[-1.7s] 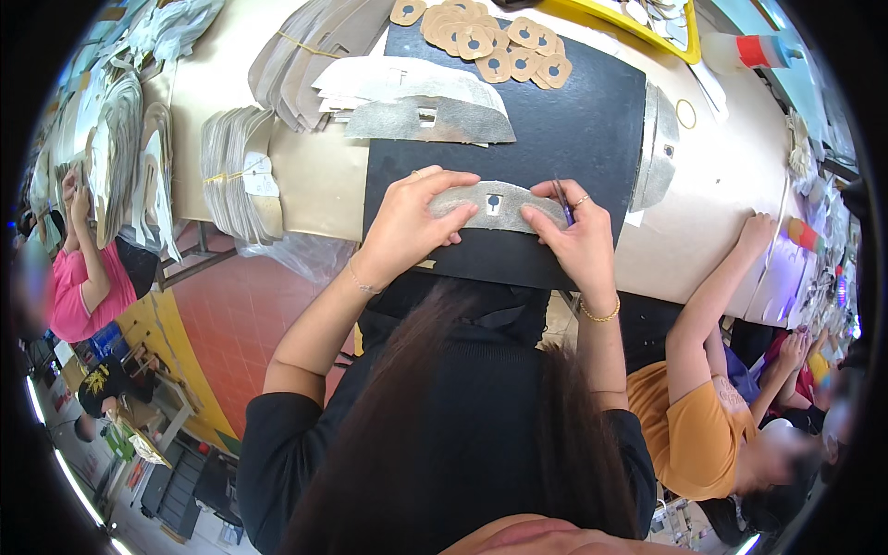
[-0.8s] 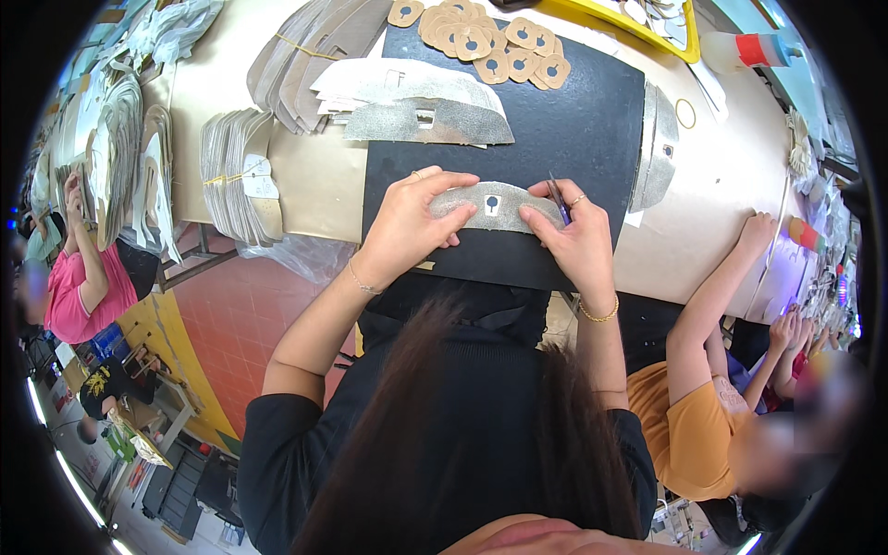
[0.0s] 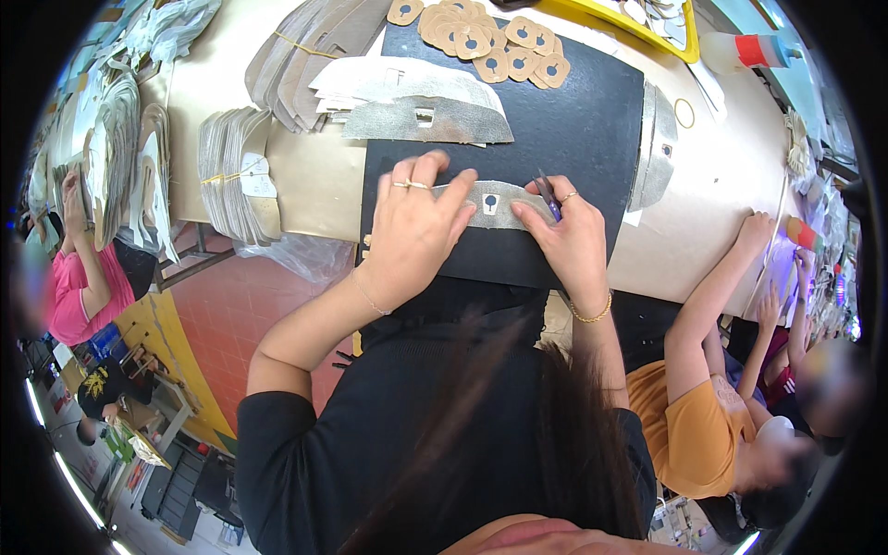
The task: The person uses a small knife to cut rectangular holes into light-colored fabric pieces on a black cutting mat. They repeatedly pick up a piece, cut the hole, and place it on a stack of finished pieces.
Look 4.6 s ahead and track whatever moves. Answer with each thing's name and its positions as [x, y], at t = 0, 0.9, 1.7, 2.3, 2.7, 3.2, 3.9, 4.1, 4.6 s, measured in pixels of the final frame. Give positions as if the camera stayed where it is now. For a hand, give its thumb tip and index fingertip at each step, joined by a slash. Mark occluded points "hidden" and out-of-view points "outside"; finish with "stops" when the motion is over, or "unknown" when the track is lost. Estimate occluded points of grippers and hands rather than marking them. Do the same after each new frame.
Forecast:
purple thread snips: [549, 198] [593, 214] [610, 115] [602, 313] [557, 221] [542, 245] [541, 247] [541, 247] [593, 179]
silver fabric piece with cutout: [493, 204] [509, 192] [650, 141] stops
silver fabric piece with cutout: [426, 119] [434, 118] [498, 189] [489, 191] [503, 234] [508, 250] [509, 254] [510, 254] [501, 226]
tan keyhole patch: [490, 205] [514, 193] [598, 160] [651, 142] stops
left hand: [461, 214]/[464, 182] [426, 168]/[452, 134] [468, 175]/[479, 159] [475, 192]/[484, 179] [483, 244]/[496, 229] [484, 254]/[505, 249] [485, 260]/[507, 256] [485, 258]/[509, 254] [478, 232]/[485, 221]
right hand: [518, 203]/[537, 188] [558, 198]/[560, 193] [580, 89]/[575, 77] [527, 322]/[539, 279] [537, 240]/[557, 194] [532, 263]/[543, 221] [534, 256]/[544, 228] [534, 252]/[546, 228] [590, 184]/[580, 162]

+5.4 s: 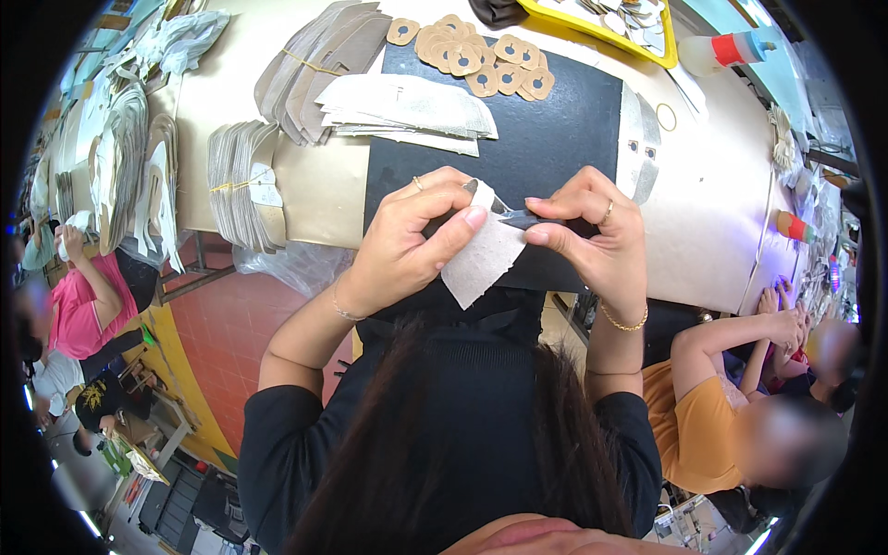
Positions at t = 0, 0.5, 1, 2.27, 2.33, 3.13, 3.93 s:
purple thread snips: [527, 219] [524, 218] [589, 160] [551, 118] [547, 123] [530, 153] [512, 182]
silver fabric piece with cutout: [490, 222] [493, 222] [492, 216] [458, 225] [462, 230] [478, 259] [486, 292]
tan keyhole patch: hidden hidden hidden hidden hidden [513, 154] [490, 197]
left hand: [475, 213]/[479, 220] [479, 216]/[485, 220] [477, 208]/[481, 213] [440, 234]/[446, 204] [446, 240]/[454, 210] [462, 268]/[472, 244] [470, 296]/[490, 289]
right hand: [520, 238]/[529, 201] [515, 235]/[525, 201] [551, 167]/[566, 139] [538, 118]/[541, 112] [529, 127]/[533, 121] [503, 162]/[514, 151] [499, 195]/[502, 182]

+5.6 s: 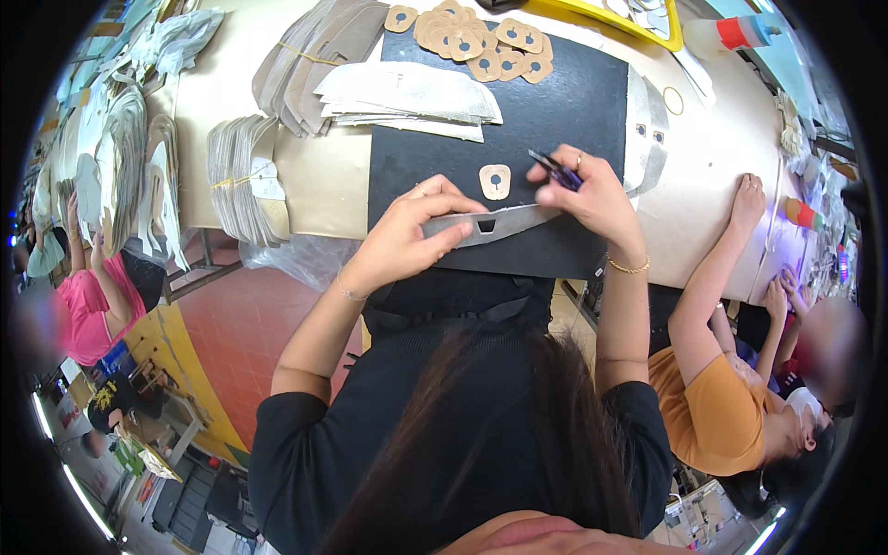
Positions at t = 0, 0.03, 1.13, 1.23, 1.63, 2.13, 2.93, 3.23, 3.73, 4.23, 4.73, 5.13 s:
purple thread snips: [556, 169] [560, 177] [571, 180] [571, 182] [571, 181] [570, 184] [568, 179] [567, 179] [568, 179] [564, 178] [559, 177] [551, 173]
silver fabric piece with cutout: [487, 225] [488, 221] [496, 192] [498, 193] [498, 191] [496, 184] stops
left hand: [468, 233]/[477, 216] [468, 232]/[475, 215] [477, 195]/[468, 173] [480, 198]/[473, 171] [480, 194]/[477, 170] [475, 183]/[471, 158] [476, 181]/[472, 156] [475, 181]/[470, 156] [474, 181]/[471, 156] [475, 181]/[472, 156] [466, 184]/[467, 161] [472, 203]/[498, 183]
right hand: [525, 191]/[535, 174] [529, 200]/[539, 181] [540, 191]/[556, 186] [541, 193]/[557, 188] [540, 192]/[557, 187] [540, 193]/[551, 179] [539, 190]/[553, 176] [538, 188]/[553, 177] [538, 188]/[553, 175] [538, 189]/[552, 176] stops

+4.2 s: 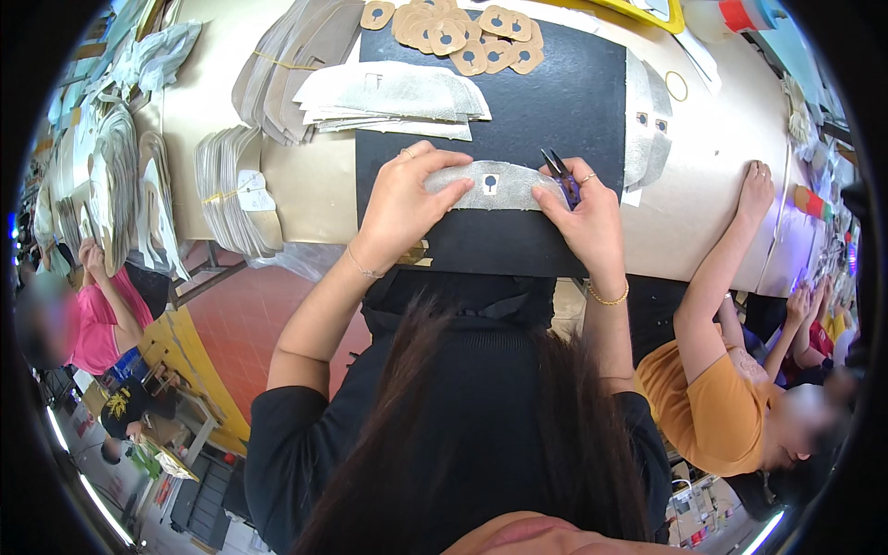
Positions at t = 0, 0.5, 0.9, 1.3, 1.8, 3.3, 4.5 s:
purple thread snips: [562, 178] [557, 177] [548, 172] [539, 170] [550, 192] [528, 28] [561, 119]
silver fabric piece with cutout: [490, 185] [491, 186] [497, 184] [497, 181] [498, 189] [657, 113] [657, 113]
silver fabric piece with cutout: [380, 85] [380, 85] [380, 85] [380, 85] [380, 85] [393, 88] [429, 114]
tan keyhole patch: [490, 185] [503, 184] [507, 187] [512, 190] [517, 193] [658, 113] [658, 113]
tan keyhole patch: hidden hidden hidden hidden hidden [498, 24] [528, 137]
left hand: [468, 185]/[463, 159] [459, 189]/[458, 164] [466, 208]/[492, 187] [454, 208]/[486, 187] [451, 192]/[490, 165] [382, 95]/[364, 66] [400, 139]/[404, 94]
right hand: [535, 190]/[549, 175] [533, 187]/[546, 171] [531, 188]/[543, 173] [524, 184]/[535, 170] [538, 197]/[545, 184] [515, 31]/[515, 13] [530, 132]/[538, 122]

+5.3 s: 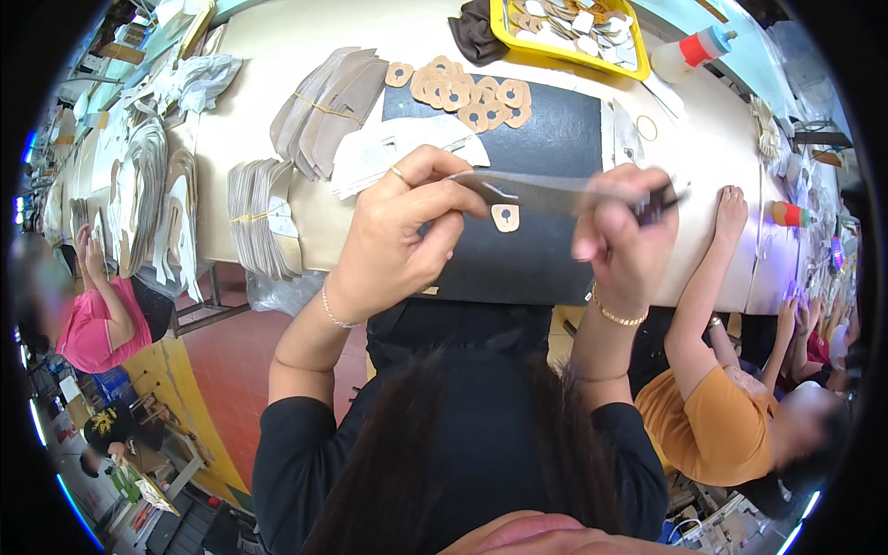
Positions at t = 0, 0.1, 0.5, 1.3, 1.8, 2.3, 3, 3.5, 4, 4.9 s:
purple thread snips: [652, 204] [609, 267] [577, 218] [529, 223] [530, 232] [530, 233] [539, 227] [535, 243] [532, 250] [531, 256]
silver fabric piece with cutout: [499, 187] [491, 191] [494, 218] [496, 236] [499, 247] [500, 252] [500, 257] [497, 266] [500, 275] [502, 280]
left hand: [453, 211]/[476, 199] [453, 211]/[477, 193] [487, 235]/[490, 209] [492, 253]/[493, 229] [494, 264]/[501, 243] [496, 268]/[510, 244] [492, 278]/[502, 254] [477, 259]/[509, 269] [479, 259]/[494, 284] [487, 256]/[517, 283]
right hand: [602, 216]/[613, 179] [537, 272]/[554, 264] [544, 243]/[555, 198] [522, 237]/[529, 206] [525, 245]/[530, 212] [523, 245]/[528, 211] [530, 236]/[532, 206] [524, 259]/[523, 218] [524, 268]/[528, 231] [527, 271]/[533, 234]

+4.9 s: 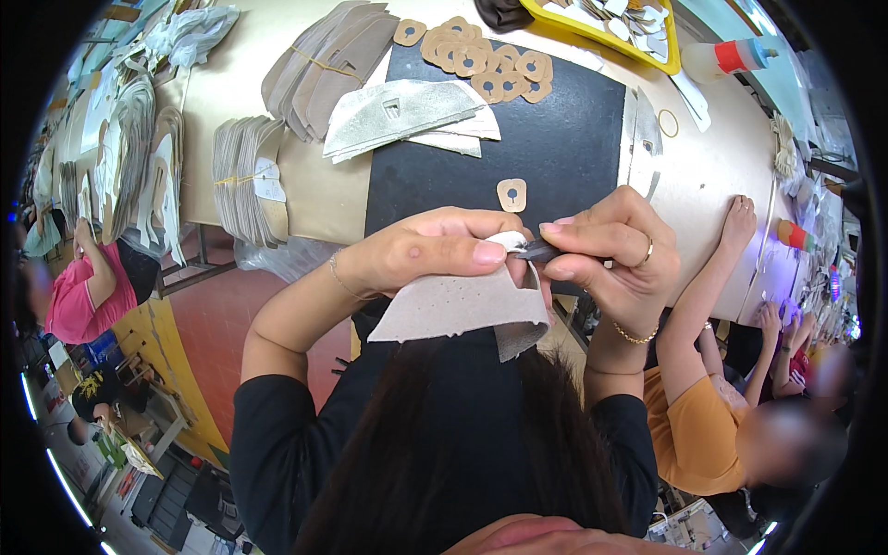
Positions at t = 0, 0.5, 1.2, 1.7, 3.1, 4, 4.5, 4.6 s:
purple thread snips: [542, 251] [541, 253] [538, 257] [537, 262] [540, 250] [607, 209] [591, 212] [585, 218]
silver fabric piece with cutout: [508, 273] [508, 274] [508, 278] [507, 281] [508, 234] [520, 229] [510, 221] [506, 222]
left hand: [497, 250]/[523, 278] [498, 249]/[526, 276] [501, 253]/[526, 279] [507, 258]/[517, 289] [500, 237]/[504, 248] [485, 198]/[497, 222] [482, 223]/[488, 188] [478, 222]/[485, 193]
right hand: [536, 266]/[548, 229] [536, 266]/[545, 229] [531, 272]/[542, 237] [531, 277]/[542, 238] [527, 264]/[544, 231] [634, 229]/[580, 166] [552, 219]/[556, 205] [546, 221]/[553, 214]

